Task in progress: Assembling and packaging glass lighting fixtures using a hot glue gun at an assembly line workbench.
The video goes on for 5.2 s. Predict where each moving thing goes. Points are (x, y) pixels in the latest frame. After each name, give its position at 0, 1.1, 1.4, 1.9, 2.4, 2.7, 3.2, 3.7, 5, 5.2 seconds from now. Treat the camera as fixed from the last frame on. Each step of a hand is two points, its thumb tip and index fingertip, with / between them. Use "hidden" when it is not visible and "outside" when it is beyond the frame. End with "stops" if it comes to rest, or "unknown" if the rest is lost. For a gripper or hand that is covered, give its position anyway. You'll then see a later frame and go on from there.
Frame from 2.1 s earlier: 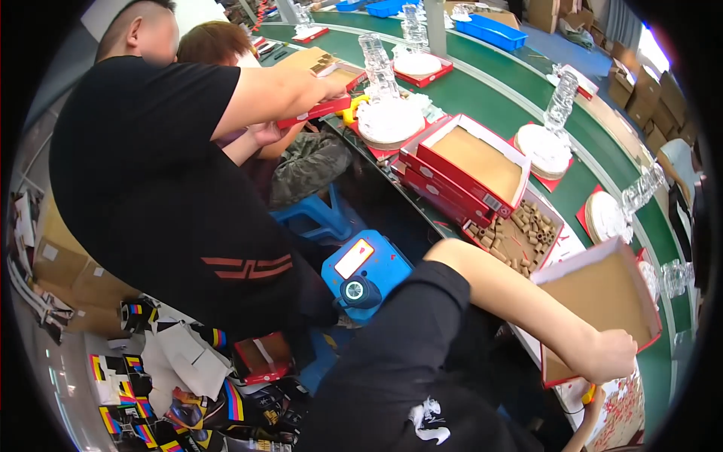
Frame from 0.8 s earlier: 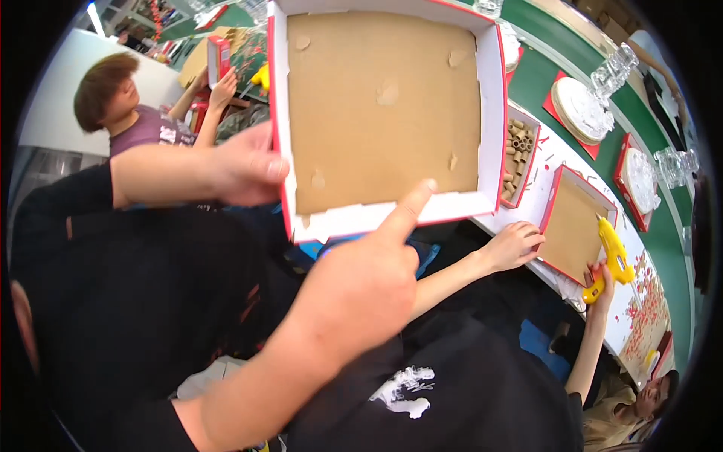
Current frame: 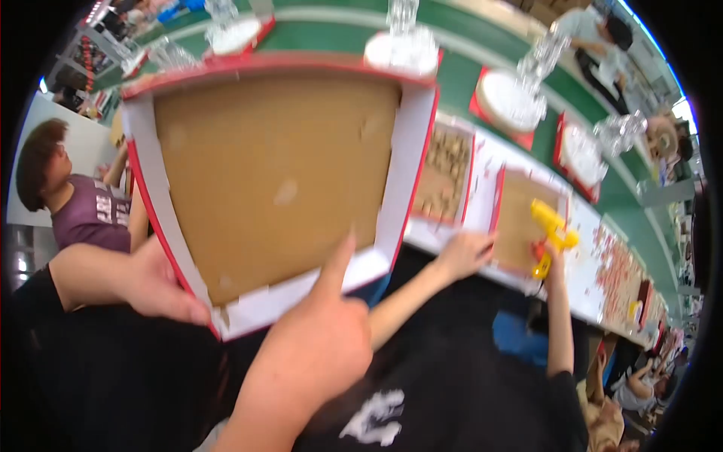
yellow hot glue gun: (554, 229) (552, 208) (554, 207) (545, 205) (538, 196) (535, 196) (539, 190) (535, 193) (538, 194) (563, 204)
right hand: (546, 239)/(545, 229) (544, 218)/(540, 216) (546, 220)/(543, 217) (535, 214)/(534, 216) (528, 205)/(525, 206) (525, 206)/(523, 206) (532, 202)/(530, 203) (526, 206)/(525, 205) (528, 209)/(529, 205) (552, 218)/(551, 210)

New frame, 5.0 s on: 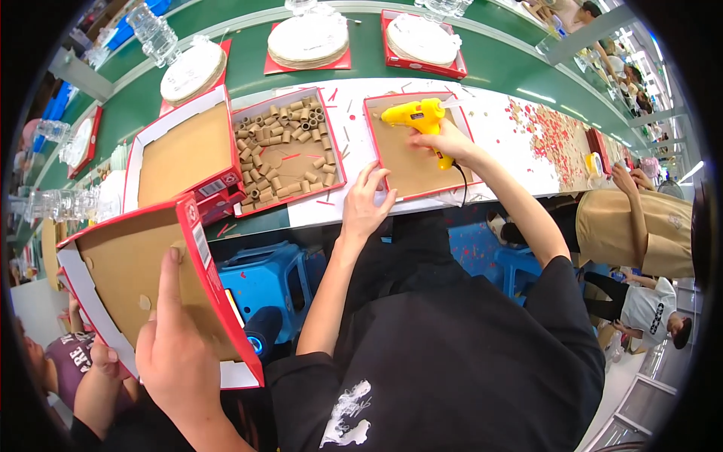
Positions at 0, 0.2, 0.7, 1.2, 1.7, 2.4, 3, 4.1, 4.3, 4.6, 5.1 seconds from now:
yellow hot glue gun: (419, 118) (452, 111) (477, 115) (476, 116) (479, 117) (464, 143) (463, 146) (442, 180) stops
right hand: (417, 137)/(417, 132) (447, 132)/(443, 125) (468, 128)/(469, 129) (467, 129)/(470, 131) (470, 128)/(473, 132) (459, 160)/(457, 159) (458, 164)/(460, 163) (442, 203)/(439, 200) stops

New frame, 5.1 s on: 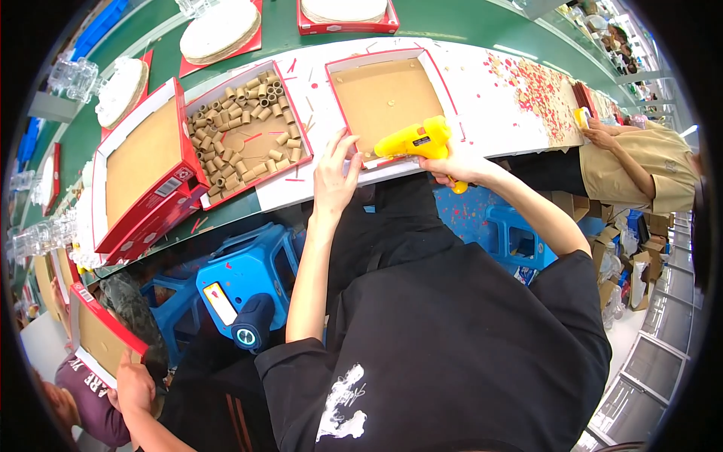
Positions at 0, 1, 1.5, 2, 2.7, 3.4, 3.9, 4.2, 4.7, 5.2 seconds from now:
yellow hot glue gun: (418, 141) (487, 134) (486, 137) (488, 138) (506, 99) stops
clear acrylic nutcracker on round white base: (212, 20) (212, 20) (212, 20) (212, 20) (212, 20) (168, 20) hidden (449, 21) (500, 100) (441, 65)
left hand: (360, 155)/(354, 138) (374, 170)/(376, 163) (375, 171)/(376, 165) (376, 172)/(376, 166) (371, 175)/(375, 165) (157, 11)/(144, 22) unknown
right hand: (421, 165)/(424, 160) (486, 155)/(481, 144) (482, 157)/(483, 157) (483, 160)/(485, 160) (511, 110)/(504, 111) (505, 122)/(502, 124) (511, 80)/(509, 76) (479, 43)/outside (499, 121)/(506, 83) (443, 88)/(448, 47)

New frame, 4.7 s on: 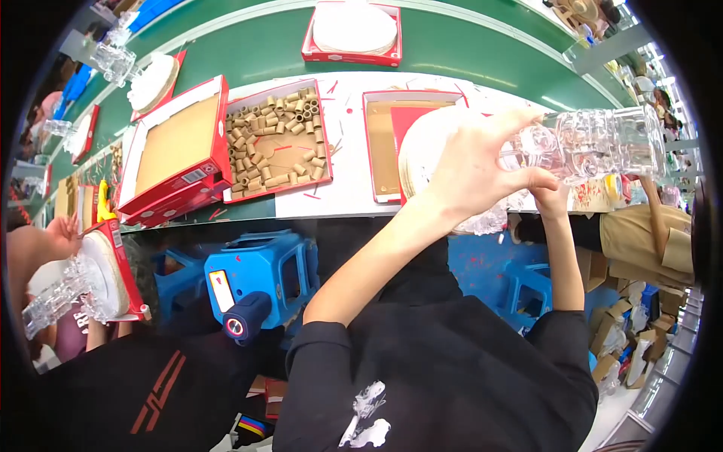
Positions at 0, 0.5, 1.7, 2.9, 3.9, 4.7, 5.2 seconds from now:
red cardboard box tray: (395, 145) (395, 145) (395, 145) (395, 145) (406, 153) (400, 147) (422, 170)
clear acrylic nutcracker on round white base: (514, 153) (467, 116) (426, 113) (430, 101) (426, 107) (427, 114) (530, 136)
left hand: (542, 179)/(531, 116) (471, 123)/(454, 79) (396, 120)/(413, 109) (380, 129)/(375, 121) (381, 212)/(384, 184) (400, 204)/(398, 187) (398, 181)/(332, 110)
right hand: (514, 174)/(529, 135) (463, 133)/(475, 92) (426, 116)/(414, 104) (483, 145)/(476, 131) (453, 207)/(450, 178) (475, 61)/(482, 32) (592, 88)/(566, 67)

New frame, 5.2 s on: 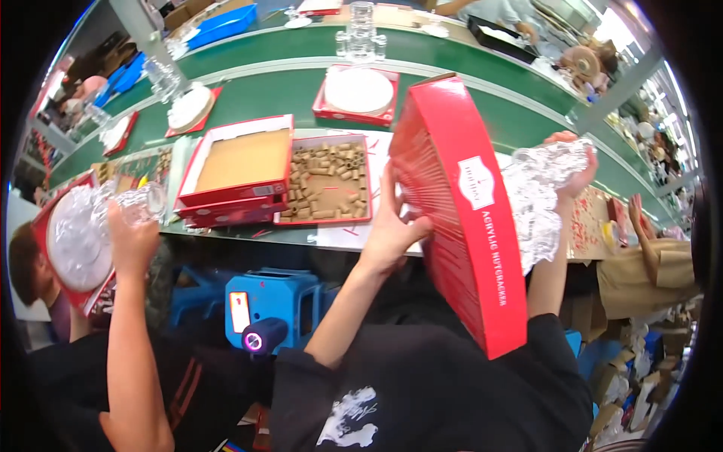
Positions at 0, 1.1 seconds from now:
clear acrylic nutcracker on round white base: (537, 192) (509, 193)
left hand: (442, 220)/(390, 161) (400, 207)/(387, 183)
right hand: (588, 149)/(568, 135) (574, 163)/(556, 150)

